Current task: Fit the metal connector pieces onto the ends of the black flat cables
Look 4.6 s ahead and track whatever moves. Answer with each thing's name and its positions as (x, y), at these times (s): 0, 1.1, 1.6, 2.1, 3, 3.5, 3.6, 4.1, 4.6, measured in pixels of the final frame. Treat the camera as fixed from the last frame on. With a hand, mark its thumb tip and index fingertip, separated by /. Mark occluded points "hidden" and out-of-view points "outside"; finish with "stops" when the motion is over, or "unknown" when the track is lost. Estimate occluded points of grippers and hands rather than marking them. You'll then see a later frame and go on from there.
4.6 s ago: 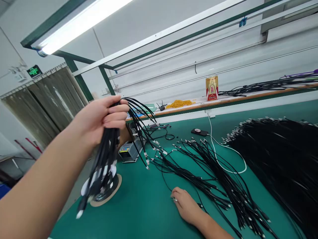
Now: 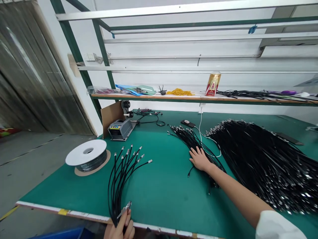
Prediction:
bundle of black flat cables: (117, 199) (165, 196) (159, 195) (165, 170) (160, 162) stops
small metal clippers: (126, 208) hidden hidden hidden (172, 170) (173, 172) (172, 173) (169, 175) (167, 172)
small pile of black cables: (199, 149) (204, 155) stops
left hand: (126, 209)/(130, 212) (169, 186)/(171, 202) (149, 166)/(152, 166) (156, 145)/(160, 146) (162, 158)/(164, 157) (163, 165)/(163, 156) (163, 163)/(163, 155) (164, 158)/(163, 155) (165, 161)/(165, 156)

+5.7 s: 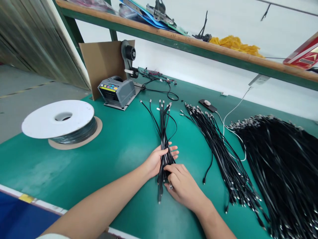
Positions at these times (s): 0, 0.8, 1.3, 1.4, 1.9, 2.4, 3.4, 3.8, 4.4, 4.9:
bundle of black flat cables: (164, 147) (164, 146) (164, 147) (163, 147) (162, 146) (162, 146) (162, 146) (163, 146) (163, 148) (158, 151)
small metal clippers: (171, 187) (172, 191) (174, 199) (174, 201) (174, 204) (166, 198) (182, 174) (183, 170) (180, 177) (175, 178)
left hand: (169, 149)/(171, 143) (167, 149)/(170, 143) (168, 145)/(170, 143) (168, 144)/(169, 143) (166, 143)/(168, 142) (166, 143)/(169, 142) (170, 153)/(170, 143) (168, 159)/(170, 143) (169, 147)/(170, 142) (162, 140)/(165, 144)
right hand: (168, 181)/(168, 184) (167, 179)/(167, 185) (168, 186)/(170, 192) (168, 188)/(170, 194) (165, 196)/(166, 199) (159, 188)/(158, 194) (174, 172)/(180, 178) (172, 170)/(179, 175) (173, 174)/(178, 179) (168, 176)/(173, 181)

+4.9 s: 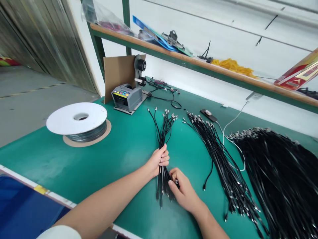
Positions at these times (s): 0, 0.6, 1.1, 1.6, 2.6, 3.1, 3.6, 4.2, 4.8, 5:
bundle of black flat cables: (162, 154) (160, 154) (170, 171) (174, 178) (176, 190) (172, 183) (170, 182) (167, 186) (161, 200) (149, 197)
small metal clippers: (176, 182) (188, 173) stops
left hand: (166, 144)/(169, 148) (161, 142)/(164, 144) (171, 162)/(175, 167) (178, 172)/(182, 187) (184, 188)/(184, 219) (179, 188)/(186, 207) (178, 185)/(182, 201) (185, 204)/(187, 219) outside unknown
right hand: (171, 178)/(175, 183) (185, 184)/(180, 169) (184, 216)/(179, 209) (218, 238)/(208, 219) (209, 233)/(198, 224) (187, 225)/(184, 213) (191, 234)/(187, 229) (182, 227)/(180, 212) (151, 175)/(146, 186) (148, 177)/(138, 192)

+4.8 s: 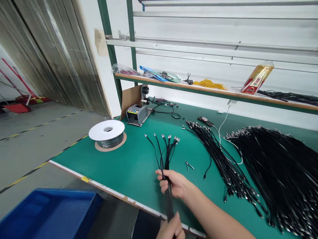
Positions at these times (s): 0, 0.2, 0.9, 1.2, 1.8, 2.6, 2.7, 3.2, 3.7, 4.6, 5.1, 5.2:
bundle of black flat cables: (168, 179) (159, 179) (163, 173) (155, 167) (170, 151) (177, 147) (178, 148) (177, 148) (177, 149) stops
small metal clippers: (189, 165) (189, 165) (189, 165) (189, 165) (188, 162) (195, 174) (198, 172) (197, 171) (209, 164) (194, 174) (201, 168) (203, 166)
single black flat cable: hidden hidden hidden hidden hidden (176, 142) (177, 143) (177, 142) (179, 143) (189, 150) stops
single black flat cable: hidden hidden hidden hidden hidden hidden hidden hidden hidden (184, 144) (189, 146) (191, 145)
right hand: (159, 165)/(157, 172) (157, 165)/(151, 175) (162, 130)/(160, 132) (158, 128)/(158, 129) (185, 161)/(187, 164) (188, 173)/(189, 175) (189, 171)/(190, 175) (189, 171)/(189, 172) (202, 161)/(202, 165) (185, 176)/(186, 174) (192, 165)/(193, 170) (195, 162)/(195, 168)

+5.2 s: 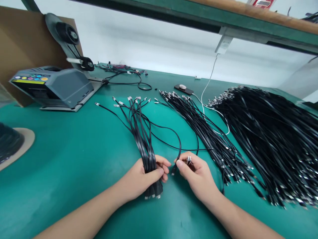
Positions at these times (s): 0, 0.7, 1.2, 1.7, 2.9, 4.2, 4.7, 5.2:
small metal clippers: (190, 162) (177, 166) (175, 168) (175, 170) (180, 164) (174, 174) (173, 179) (179, 163)
left hand: (169, 169)/(170, 166) (171, 174)/(168, 176) (170, 174)/(167, 178) (170, 174)/(167, 178) (172, 180)/(166, 177) (174, 185)/(163, 176) (174, 185)/(165, 177) (168, 175)/(168, 171)
right hand: (175, 160)/(176, 167) (180, 170)/(174, 162) (176, 174)/(173, 168) (176, 173)/(174, 168) (181, 167)/(177, 162) (177, 179)/(172, 173) (178, 180)/(172, 175) (178, 165)/(174, 165)

